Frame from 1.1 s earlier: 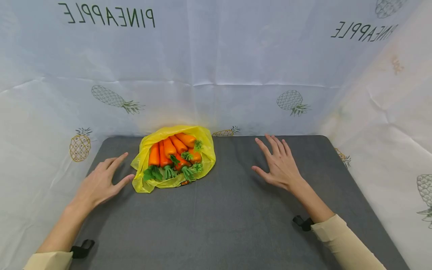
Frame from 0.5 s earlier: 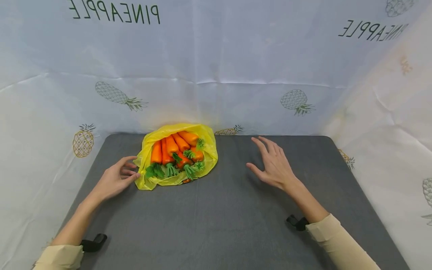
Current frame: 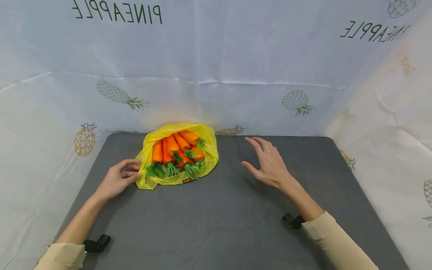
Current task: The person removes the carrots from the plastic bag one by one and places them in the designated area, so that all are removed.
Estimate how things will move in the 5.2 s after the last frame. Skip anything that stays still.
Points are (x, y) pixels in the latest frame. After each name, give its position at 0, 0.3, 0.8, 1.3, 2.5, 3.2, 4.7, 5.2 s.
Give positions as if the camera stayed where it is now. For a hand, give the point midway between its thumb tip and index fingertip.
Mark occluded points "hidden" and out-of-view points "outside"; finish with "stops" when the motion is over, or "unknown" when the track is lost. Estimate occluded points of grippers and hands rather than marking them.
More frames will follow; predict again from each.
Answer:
orange toy carrot: (190, 137) (190, 137) (190, 137) (190, 137) (190, 137) (189, 137) (198, 139) (210, 138)
right hand: (244, 151) (237, 149) (226, 145) (213, 140) (193, 135) (191, 136) (203, 141) (217, 142)

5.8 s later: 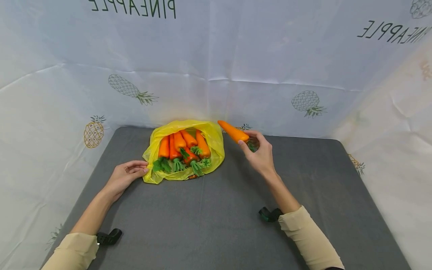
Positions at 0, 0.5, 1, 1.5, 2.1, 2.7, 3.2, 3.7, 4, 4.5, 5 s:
orange toy carrot: (236, 133) (242, 135) (242, 139) (240, 141) (236, 145) stops
right hand: (242, 137) (248, 139) (247, 142) (245, 146) (239, 150) (237, 149) (234, 143) (220, 144) (214, 146) (203, 144) (192, 141)

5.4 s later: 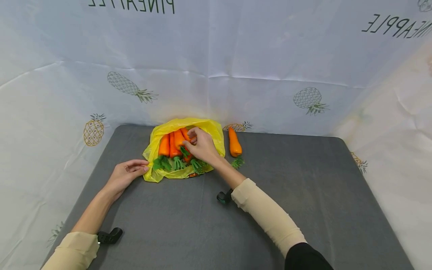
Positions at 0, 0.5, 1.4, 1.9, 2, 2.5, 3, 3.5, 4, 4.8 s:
orange toy carrot: (179, 140) (179, 139) (177, 142) (177, 142) (178, 142) (181, 145) (186, 146) (210, 141) (238, 138) (246, 141)
right hand: (183, 139) (177, 142) (171, 144) (172, 146) (172, 146) (177, 149) (184, 152) (208, 147) (238, 142) (247, 143)

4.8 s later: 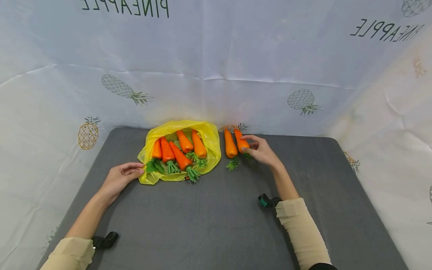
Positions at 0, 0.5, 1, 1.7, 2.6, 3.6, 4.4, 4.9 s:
right hand: (242, 144) (240, 146) (238, 148) (238, 147) (231, 139) (205, 144) (196, 149) (195, 147)

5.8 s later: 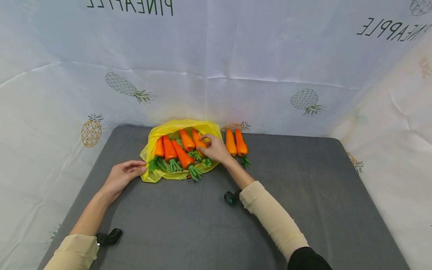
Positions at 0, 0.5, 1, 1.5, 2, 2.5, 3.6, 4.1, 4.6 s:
orange toy carrot: (199, 143) (200, 144) (203, 144) (210, 144) (229, 139) (248, 138) (251, 145) stops
right hand: (197, 144) (199, 144) (203, 144) (211, 145) (230, 141) (251, 138) (253, 146) (252, 145) (253, 141)

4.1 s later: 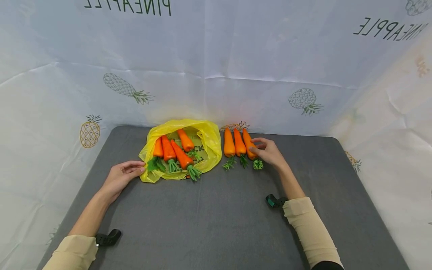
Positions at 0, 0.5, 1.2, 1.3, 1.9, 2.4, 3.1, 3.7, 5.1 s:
right hand: (251, 145) (251, 141) (239, 135) (235, 134) (211, 137) (198, 143) (187, 146) (183, 143) (193, 145)

